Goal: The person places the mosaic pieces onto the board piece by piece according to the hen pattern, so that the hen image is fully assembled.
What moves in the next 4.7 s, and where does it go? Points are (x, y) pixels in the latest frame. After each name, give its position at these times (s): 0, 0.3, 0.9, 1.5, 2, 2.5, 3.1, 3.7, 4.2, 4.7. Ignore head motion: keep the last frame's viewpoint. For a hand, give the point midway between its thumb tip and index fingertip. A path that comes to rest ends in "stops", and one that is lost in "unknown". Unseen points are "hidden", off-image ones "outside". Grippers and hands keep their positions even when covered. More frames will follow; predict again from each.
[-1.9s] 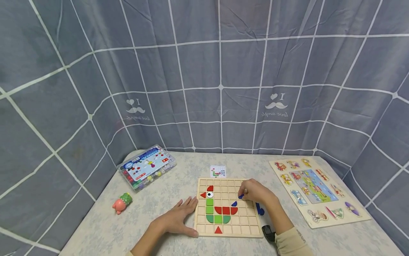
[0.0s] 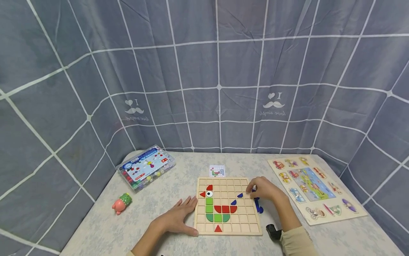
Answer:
blue half-round mosaic piece: (254, 191) (254, 191) (255, 189) (257, 188) (257, 189) (256, 189) (242, 202) stops
right hand: (247, 195) (253, 193) (254, 189) (256, 190) (256, 191) (254, 192) (241, 204) stops

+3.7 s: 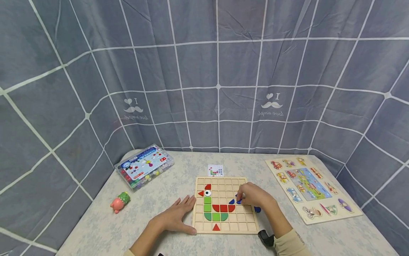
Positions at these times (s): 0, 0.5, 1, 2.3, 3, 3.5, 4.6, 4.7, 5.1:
blue half-round mosaic piece: hidden hidden hidden (258, 194) (261, 196) (262, 196) (243, 204) (241, 207) (240, 210)
right hand: (238, 204) (238, 204) (239, 204) (256, 197) (261, 199) (260, 200) (243, 207) (241, 209) (239, 213)

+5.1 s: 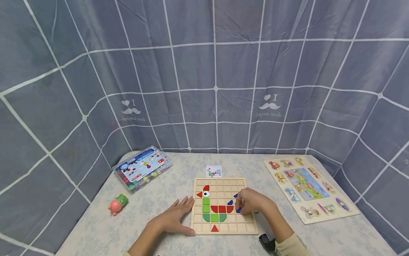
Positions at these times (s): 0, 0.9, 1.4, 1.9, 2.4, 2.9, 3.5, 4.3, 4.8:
blue half-round mosaic piece: (253, 198) (253, 198) (253, 198) (253, 198) (253, 197) (254, 197) (250, 193) (243, 195) (242, 195)
right hand: (238, 214) (238, 214) (242, 209) (252, 201) (253, 201) (254, 201) (249, 197) (241, 197) (241, 197)

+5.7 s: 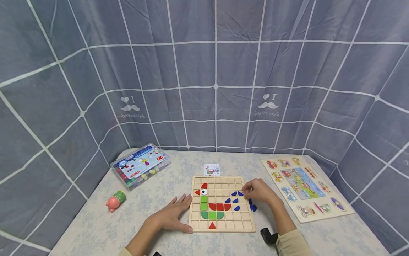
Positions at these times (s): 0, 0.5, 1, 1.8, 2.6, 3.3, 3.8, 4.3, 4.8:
blue half-round mosaic piece: (254, 208) (254, 206) (255, 206) (257, 206) (257, 205) (247, 201) (242, 200) stops
right hand: (242, 195) (250, 207) (251, 208) (256, 209) (256, 209) (246, 204) (241, 204) stops

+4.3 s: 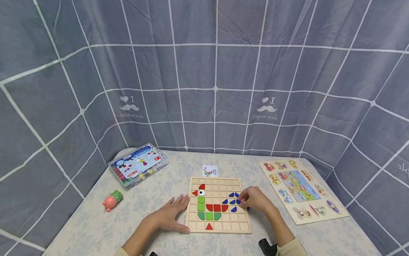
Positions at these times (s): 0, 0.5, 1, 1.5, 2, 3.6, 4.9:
blue half-round mosaic piece: (247, 202) (247, 202) (247, 202) (247, 202) (255, 205) (255, 204) (240, 208)
right hand: (237, 205) (237, 204) (244, 201) (246, 204) (252, 202) (253, 207) (239, 212)

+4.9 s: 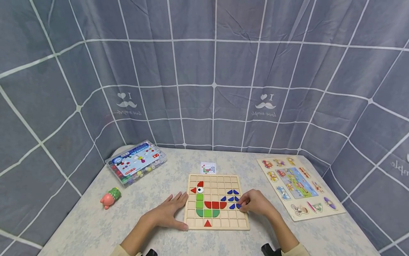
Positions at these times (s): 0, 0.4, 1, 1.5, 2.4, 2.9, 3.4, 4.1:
right hand: (237, 209) (237, 210) (237, 209) (244, 205) (244, 203) (245, 205) (246, 208) (249, 209)

